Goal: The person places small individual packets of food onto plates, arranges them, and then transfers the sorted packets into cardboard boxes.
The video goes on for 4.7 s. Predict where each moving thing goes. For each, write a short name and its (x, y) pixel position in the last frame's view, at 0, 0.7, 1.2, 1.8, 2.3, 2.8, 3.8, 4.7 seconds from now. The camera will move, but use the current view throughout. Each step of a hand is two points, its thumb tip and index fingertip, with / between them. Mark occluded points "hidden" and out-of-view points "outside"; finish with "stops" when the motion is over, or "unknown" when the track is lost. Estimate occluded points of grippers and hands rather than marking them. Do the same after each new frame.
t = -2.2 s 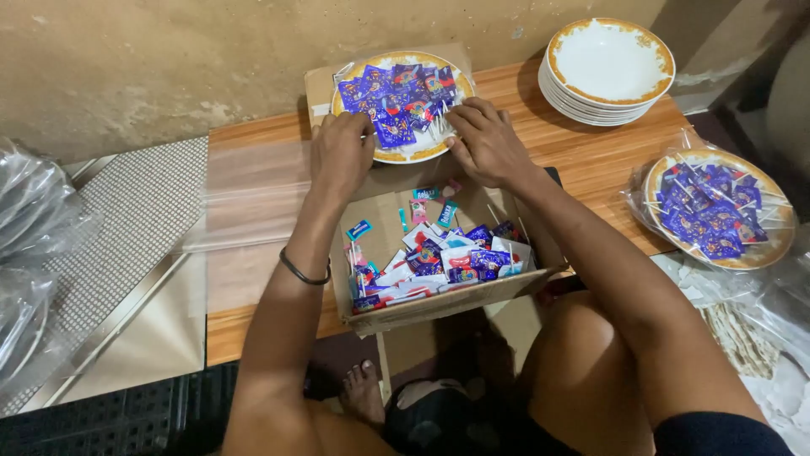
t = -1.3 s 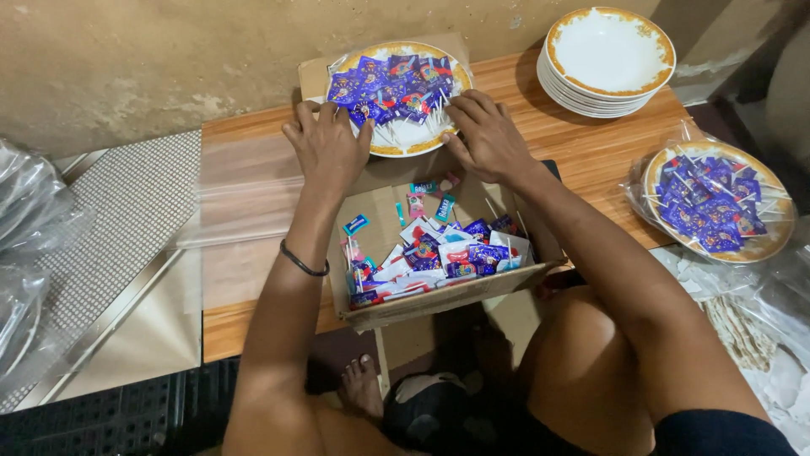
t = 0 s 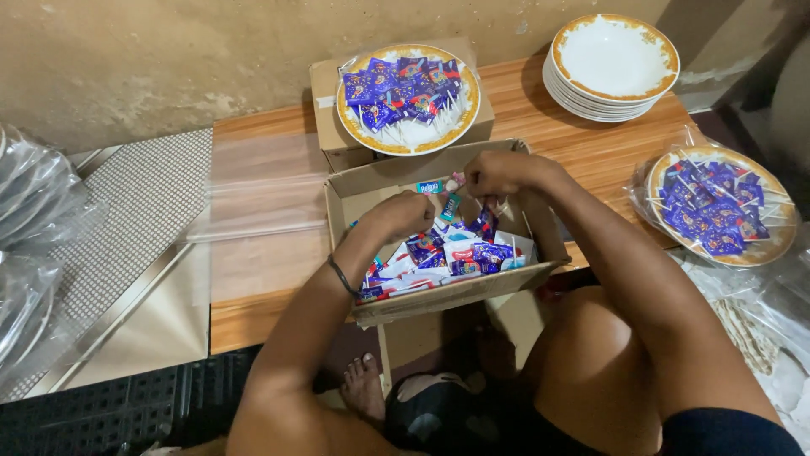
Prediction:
purple lollipop packet with blue candy: (485, 223) (428, 108) (422, 113) (442, 95) (436, 89) (431, 94) stops
purple lollipop packet: hidden hidden (400, 226) (402, 209) (399, 206) (419, 169) (379, 96) (381, 98)
left hand: (426, 227)/(426, 231) (433, 257)/(424, 243) (417, 215)/(414, 219) (388, 194)/(390, 192) (371, 199)/(370, 201) (374, 170)/(381, 169) (396, 132)/(381, 116) (367, 230)/(367, 235)
right hand: (472, 191)/(481, 195) (469, 104)/(470, 98) (465, 108)/(468, 110) (458, 113)/(474, 117) (450, 122)/(447, 109) (448, 132)/(446, 111) (461, 128)/(465, 114) (490, 203)/(482, 197)

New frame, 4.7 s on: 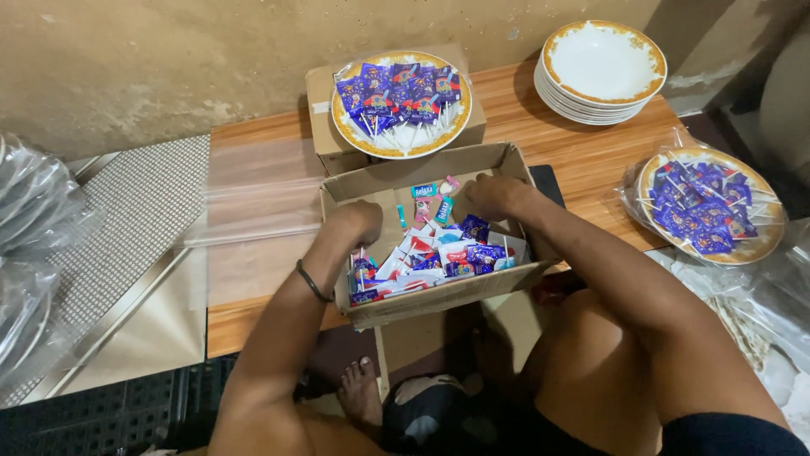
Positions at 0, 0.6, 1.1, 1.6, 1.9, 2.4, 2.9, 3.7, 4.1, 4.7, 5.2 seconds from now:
purple lollipop packet: (475, 228) (456, 223) (446, 195) (408, 128) (419, 108) (412, 105) stops
purple lollipop packet: hidden (394, 228) (400, 213) (401, 205) (402, 202) (401, 206) (398, 128) (358, 99) stops
left hand: (364, 235)/(365, 240) (376, 199)/(379, 201) (364, 207)/(361, 208) (366, 208)/(364, 210) (368, 211)/(366, 210) (371, 209)/(367, 211) (359, 153)/(363, 149) (364, 138)/(366, 130) (391, 159)/(382, 164) (413, 218)/(420, 217) (416, 225)/(422, 225)
right hand: (487, 207)/(480, 202) (468, 211)/(464, 208) (473, 194)/(478, 198) (449, 135)/(442, 128) (439, 126)/(440, 117) (438, 137)/(427, 118) (455, 131)/(458, 112) (455, 133)/(456, 108) (482, 170)/(496, 167) (510, 240)/(514, 242) (513, 253)/(522, 253)

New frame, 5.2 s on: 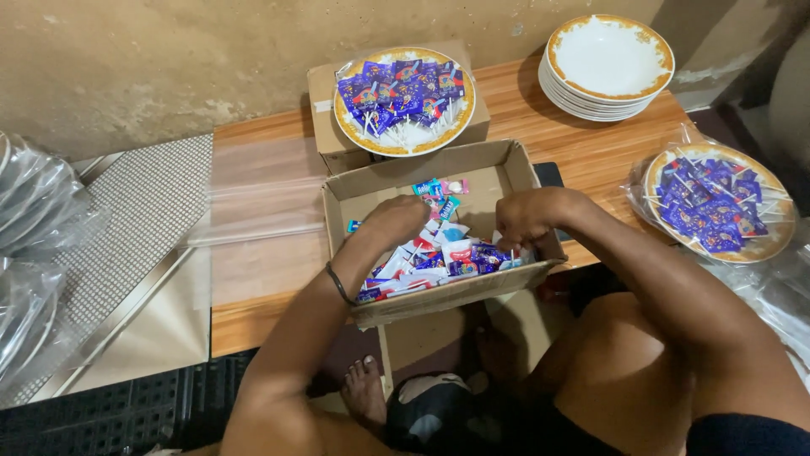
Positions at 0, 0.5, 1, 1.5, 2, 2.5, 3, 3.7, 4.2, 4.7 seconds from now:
purple lollipop packet: (509, 256) (445, 138) (420, 124) (417, 120) stops
purple lollipop packet with blue candy: (451, 233) (435, 217) (436, 215) (437, 216) (435, 216) (432, 157) (391, 105) (390, 97) stops
left hand: (416, 222)/(423, 222) (403, 215)/(403, 216) (401, 212)/(401, 211) (403, 211)/(404, 212) (402, 208)/(400, 217) (387, 159)/(393, 156) (370, 125)/(360, 127) (395, 130)/(379, 112) (405, 168)/(387, 175) (407, 220)/(414, 208)
right hand: (514, 249)/(523, 249) (485, 127)/(492, 134) (466, 122)/(465, 113) (455, 116)/(455, 115) (444, 131)/(439, 118) (485, 126)/(487, 102) (477, 133)/(482, 108) (480, 135)/(485, 105) (470, 208)/(476, 205) (490, 238)/(502, 232)

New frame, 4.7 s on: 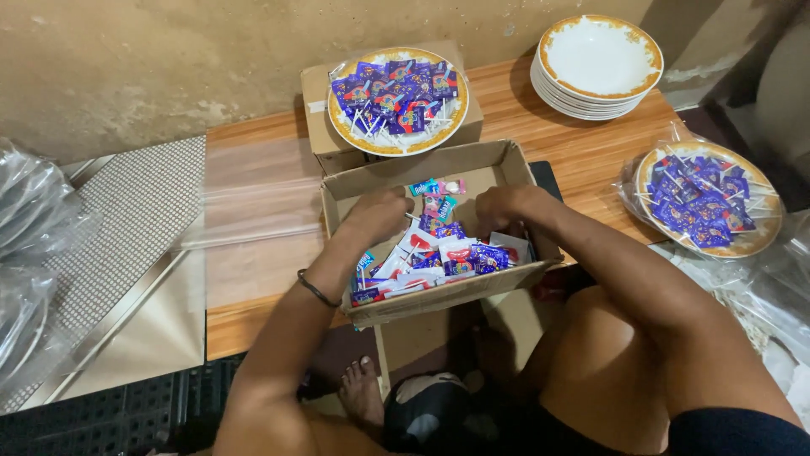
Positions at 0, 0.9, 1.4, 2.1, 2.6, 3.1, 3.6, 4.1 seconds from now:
purple lollipop packet: (430, 225) (411, 173) (381, 129) (379, 128) (386, 135) stops
purple lollipop packet with blue candy: hidden hidden (478, 230) (476, 214) (418, 122) (428, 121) (421, 121) (423, 116)
purple lollipop packet: hidden (363, 301) (363, 301) (363, 301) (363, 301) (362, 301) (362, 299) (354, 272)
left hand: (402, 225)/(409, 212) (372, 166)/(382, 162) (343, 135)/(348, 132) (354, 137)/(353, 125) (363, 232)/(352, 238) (367, 293)/(358, 291) (361, 288)/(358, 284) (341, 249)/(337, 255)
right hand: (485, 241)/(497, 235) (482, 251)/(478, 243) (477, 225)/(480, 220) (464, 212)/(464, 214) (451, 116)/(451, 113) (446, 137)/(445, 118) (452, 127)/(449, 122) (454, 124)/(448, 118)

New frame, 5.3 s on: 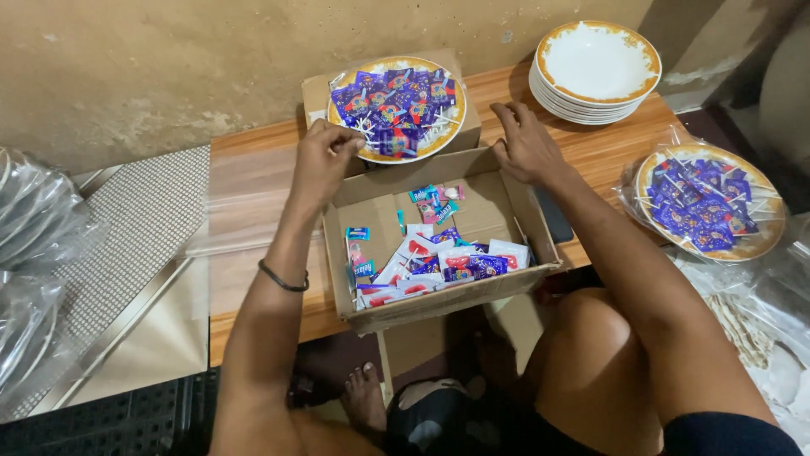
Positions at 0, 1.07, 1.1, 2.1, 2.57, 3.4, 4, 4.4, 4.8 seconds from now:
left hand: (363, 147)/(362, 142) (344, 138)/(332, 139) (341, 137)/(330, 139) (373, 139)/(365, 137) (346, 130)/(343, 127) (359, 121)/(345, 112) (318, 112)/(316, 103) (320, 111)/(320, 102) (328, 126)/(319, 120)
right hand: (502, 143)/(495, 106) (493, 146)/(492, 114) (493, 146)/(492, 114) (493, 146)/(491, 117) (493, 145)/(491, 118) (489, 140)/(489, 117) (454, 113)/(455, 107) (451, 125)/(457, 119) (440, 135)/(445, 130)

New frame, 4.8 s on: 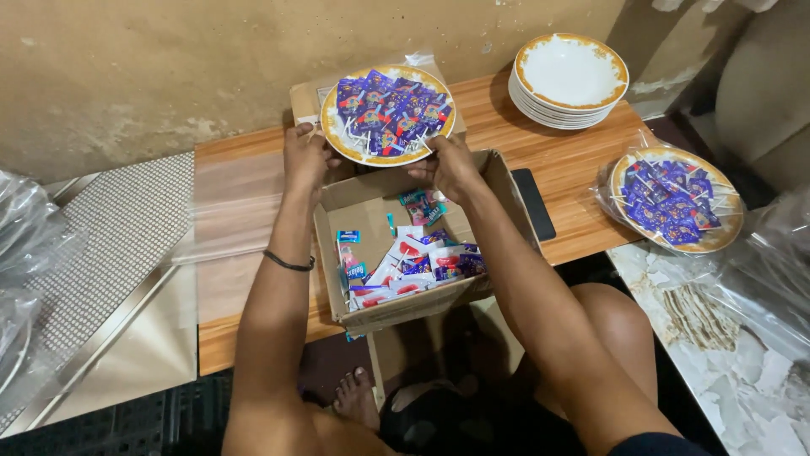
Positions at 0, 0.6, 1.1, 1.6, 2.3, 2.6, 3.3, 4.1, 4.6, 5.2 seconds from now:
gold-rimmed plate of purple lollipops: (387, 115) (392, 111) (395, 106) (388, 100) (400, 105) (398, 98) (395, 98) (392, 96) (402, 84) (404, 85)
clear plastic bag: (391, 111) (393, 111) (395, 109) (385, 108) (396, 114) (394, 112) (392, 112) (392, 129) (398, 128) (405, 132)
left hand: (320, 132)/(310, 126) (336, 136)/(327, 134) (346, 145)/(339, 142) (348, 155)/(342, 148) (344, 164)/(346, 173) (347, 156)/(349, 172) (346, 158)/(352, 167) (346, 192)/(341, 196) (350, 190)/(345, 195) (352, 177)/(345, 187)
right hand: (431, 141)/(435, 136) (437, 138)/(439, 136) (432, 137)/(436, 136) (420, 135)/(426, 131) (423, 142)/(431, 144) (420, 149)/(419, 163) (422, 136)/(424, 138) (422, 122)/(420, 123) (420, 123)/(421, 126) (433, 137)/(440, 123)

